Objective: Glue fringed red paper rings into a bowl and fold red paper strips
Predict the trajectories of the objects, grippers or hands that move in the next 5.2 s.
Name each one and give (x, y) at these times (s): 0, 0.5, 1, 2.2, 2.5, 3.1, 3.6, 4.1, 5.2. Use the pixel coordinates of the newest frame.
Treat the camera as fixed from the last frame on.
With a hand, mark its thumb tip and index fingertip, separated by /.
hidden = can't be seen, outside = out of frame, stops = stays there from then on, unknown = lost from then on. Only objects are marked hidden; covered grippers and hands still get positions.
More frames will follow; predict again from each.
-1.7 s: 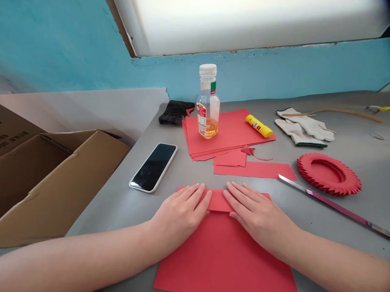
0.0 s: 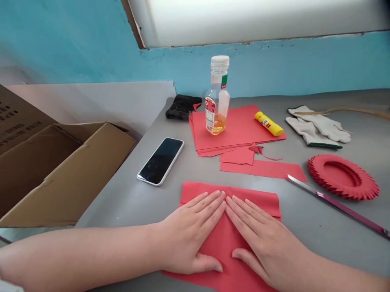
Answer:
left hand: (222, 275)/(230, 205) (221, 274)/(228, 201) outside/(231, 215) outside/(233, 221) outside/(230, 217) (213, 289)/(218, 209) (218, 282)/(219, 208) (219, 286)/(219, 209) (215, 282)/(221, 210)
right hand: (238, 246)/(226, 210) (238, 246)/(225, 214) (238, 246)/(226, 216) (231, 254)/(225, 217) (231, 252)/(223, 214) (233, 252)/(218, 216) (232, 252)/(219, 214) (231, 250)/(218, 214) (233, 201)/(216, 192)

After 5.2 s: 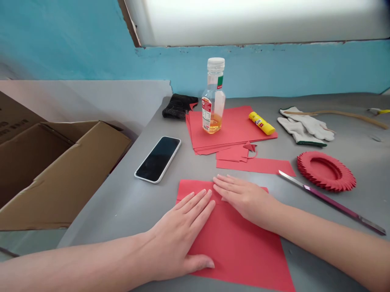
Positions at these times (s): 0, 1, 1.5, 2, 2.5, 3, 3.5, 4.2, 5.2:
large creased red paper sheet: (227, 231) (225, 228) (225, 229) (226, 230) (226, 229) (225, 229) (224, 226) (224, 227) (224, 221)
left hand: (213, 269)/(218, 203) (217, 230)/(220, 195) (216, 232)/(222, 197) (213, 231)/(223, 193) (213, 240)/(226, 197) (184, 236)/(208, 200) (167, 222)/(175, 202) (225, 240)/(225, 187) (229, 208)/(237, 195)
right hand: (228, 195)/(213, 187) (229, 201)/(219, 190) (231, 202)/(220, 192) (242, 205)/(231, 193) (230, 200)/(221, 191) (263, 205)/(248, 192) (272, 206)/(257, 195) (233, 201)/(225, 188) (254, 200)/(246, 192)

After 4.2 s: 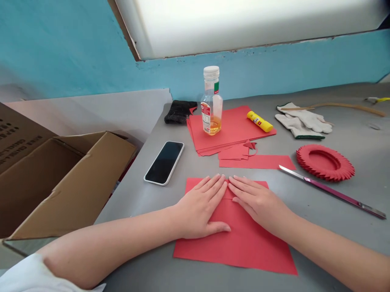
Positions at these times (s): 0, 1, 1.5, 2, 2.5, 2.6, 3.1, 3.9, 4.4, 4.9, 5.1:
left hand: (233, 233)/(229, 185) (234, 204)/(240, 191) (241, 196)/(243, 194) (208, 192)/(216, 183) (189, 190)/(194, 181) (191, 191)/(194, 182) (212, 193)/(219, 175) (208, 208)/(209, 201) (212, 207)/(215, 187) (204, 199)/(203, 198) (200, 213)/(202, 215)
right hand: (237, 197)/(229, 185) (257, 194)/(249, 188) (245, 198)/(241, 182) (265, 199)/(258, 183) (270, 200)/(265, 184) (267, 200)/(264, 185) (246, 199)/(247, 189) (246, 211)/(246, 204) (247, 207)/(260, 208) (254, 203)/(260, 208) (266, 218)/(260, 226)

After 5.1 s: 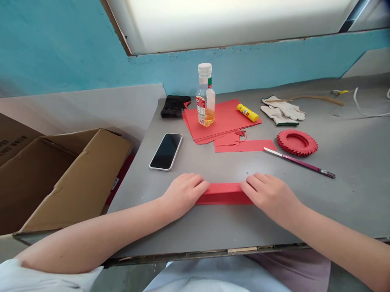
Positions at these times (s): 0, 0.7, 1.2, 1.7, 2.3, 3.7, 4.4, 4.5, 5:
large creased red paper sheet: (224, 194) (230, 189) (232, 191) (233, 188) (232, 188) (232, 185) (228, 192) stops
purple-handled craft knife: (299, 162) (299, 162) (299, 162) (299, 162) (299, 162) (296, 158) (298, 189) (287, 190) (297, 178)
left hand: (202, 187)/(204, 189) (206, 177)/(210, 169) (211, 165)/(219, 159) (229, 196)/(231, 167) (229, 200)/(225, 173) (224, 175)/(228, 162) (223, 156)/(237, 157) (230, 158)/(239, 157) unknown
right hand: (253, 184)/(249, 191) (247, 171)/(249, 174) (245, 166)/(239, 164) (239, 183)/(231, 165) (242, 180)/(232, 173) (299, 166)/(295, 160) (313, 194)/(299, 187) (303, 194)/(288, 188) (309, 183)/(294, 177)

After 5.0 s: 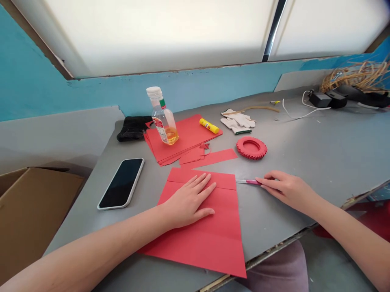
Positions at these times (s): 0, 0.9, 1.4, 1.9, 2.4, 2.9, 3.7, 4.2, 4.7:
purple-handled craft knife: (256, 182) (245, 177) (240, 175) (227, 174) (216, 171) (205, 169) (192, 166) (241, 166) (246, 162)
red paper strip: (210, 159) (210, 159) (210, 159) (210, 159) (210, 159) (210, 159) (210, 159) (210, 159) (209, 150)
red paper strip: hidden hidden hidden hidden hidden hidden hidden (195, 169) (189, 164)
right hand: (267, 185)/(255, 181) (255, 178)/(245, 178) (248, 174)/(241, 176) (234, 172)/(228, 174) (224, 169)/(219, 171) (216, 168)/(208, 167) (203, 166)/(198, 165) (254, 167)/(245, 164) (253, 168)/(246, 162)

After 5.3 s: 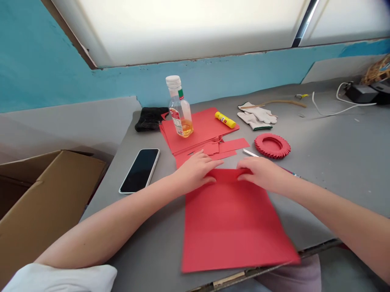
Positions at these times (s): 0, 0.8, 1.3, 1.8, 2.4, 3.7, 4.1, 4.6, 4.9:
large creased red paper sheet: (232, 217) (237, 230) (237, 229) (235, 228) (235, 223) (233, 218) stops
left hand: (216, 178)/(222, 165) (237, 237)/(233, 192) (230, 234)/(234, 196) (201, 241)/(211, 204) (218, 200)/(226, 184) (210, 188)/(213, 190) (202, 186)/(208, 190) (215, 213)/(217, 197) (228, 244)/(229, 201)
right hand: (241, 175)/(243, 177) (240, 217)/(234, 193) (244, 217)/(237, 192) (267, 205)/(256, 197) (251, 197)/(254, 193) (249, 191)/(253, 197) (254, 190)/(253, 195) (242, 213)/(234, 193) (243, 211)/(232, 196)

